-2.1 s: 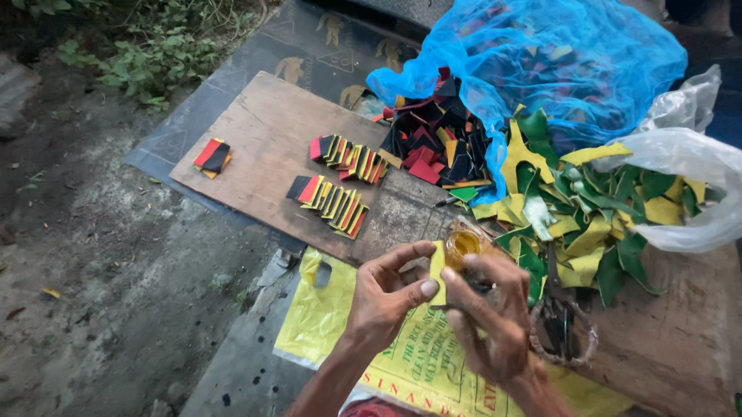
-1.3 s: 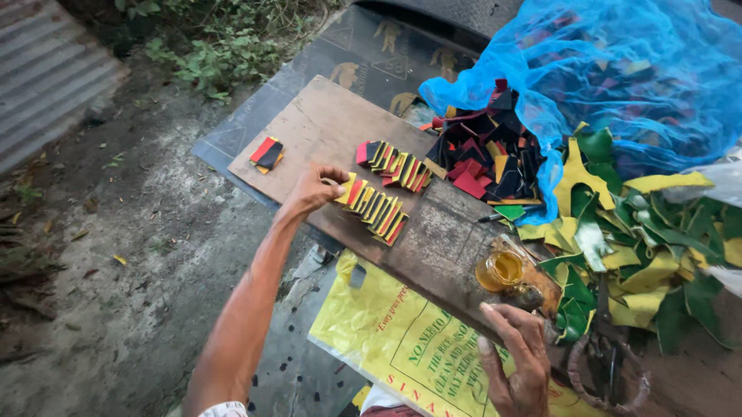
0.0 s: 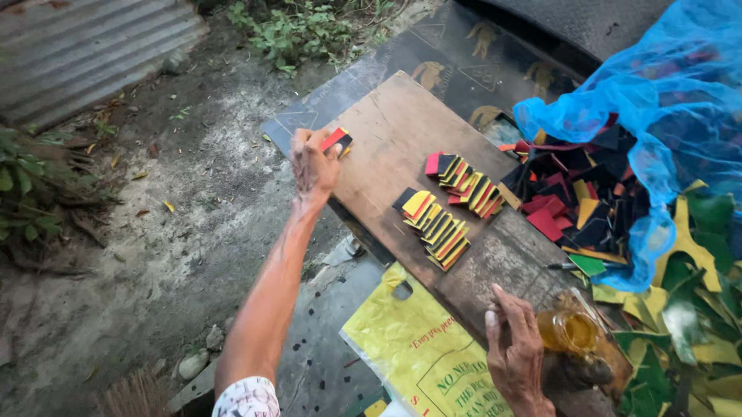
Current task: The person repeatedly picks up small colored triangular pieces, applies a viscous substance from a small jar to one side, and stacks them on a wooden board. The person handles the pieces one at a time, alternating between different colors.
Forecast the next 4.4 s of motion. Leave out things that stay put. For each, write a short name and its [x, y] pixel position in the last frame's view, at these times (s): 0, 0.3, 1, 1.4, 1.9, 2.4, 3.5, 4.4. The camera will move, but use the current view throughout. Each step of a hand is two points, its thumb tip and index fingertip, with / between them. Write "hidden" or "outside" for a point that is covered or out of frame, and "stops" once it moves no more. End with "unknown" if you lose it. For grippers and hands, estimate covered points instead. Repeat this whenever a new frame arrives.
red and black piece: [336, 141] [337, 141] [339, 143] [367, 171] [363, 171] [365, 153] [514, 340] [551, 348]
left hand: [340, 151]/[332, 137] [339, 154]/[330, 135] [335, 151]/[329, 139] [363, 183]/[360, 168] [358, 175]/[351, 167] [364, 161]/[358, 151] [512, 350]/[519, 325] [547, 362]/[556, 327]
right hand: [491, 313]/[497, 289] [494, 312]/[502, 288] [491, 315]/[500, 290] [492, 315]/[502, 291] [493, 316]/[502, 290] [616, 383]/[598, 329] [605, 370]/[583, 343] [570, 373]/[583, 335]

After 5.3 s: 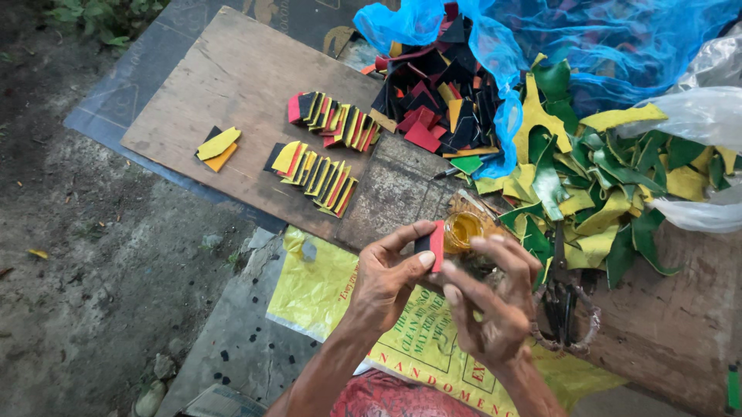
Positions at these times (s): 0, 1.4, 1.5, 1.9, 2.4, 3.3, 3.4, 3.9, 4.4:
red and black piece: [430, 246] [291, 158] [293, 160] [296, 162] [285, 158] stops
yellow notched piece: [218, 144] [218, 144] [218, 144] [218, 144] [218, 144] [285, 190] [308, 216] [380, 241] [415, 251]
left hand: [429, 257]/[431, 227] [285, 155]/[286, 143] [285, 157]/[288, 145] [284, 161]/[283, 151] [197, 131]/[195, 114] [279, 201]/[278, 187] [308, 226]/[306, 204] [377, 246]/[368, 207] [412, 267]/[411, 237]
right hand: [449, 285]/[447, 268] [460, 286]/[460, 260] [461, 285]/[462, 259] [462, 287]/[463, 261] [478, 283]/[479, 260] [488, 266]/[462, 231] [498, 264]/[460, 233] [485, 262]/[461, 247] [468, 258]/[476, 241]

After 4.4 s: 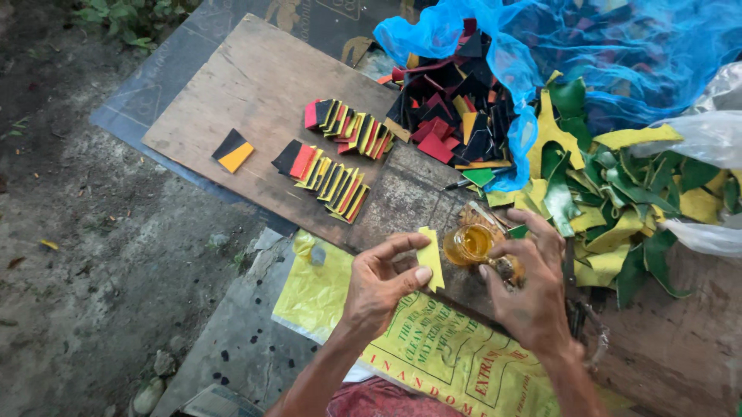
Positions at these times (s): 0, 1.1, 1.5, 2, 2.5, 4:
yellow notched piece: [430, 258] [533, 223] [530, 216] [524, 211] [487, 213] [308, 160]
left hand: [427, 274]/[426, 245] [530, 237]/[527, 203] [526, 227]/[525, 199] [518, 222]/[518, 194] [483, 225]/[481, 192] [300, 165]/[301, 152]
right hand: [482, 268]/[492, 251] [546, 253]/[555, 229] [540, 242]/[553, 220] [552, 246]/[561, 214] [505, 265]/[507, 230] [495, 268]/[482, 251]

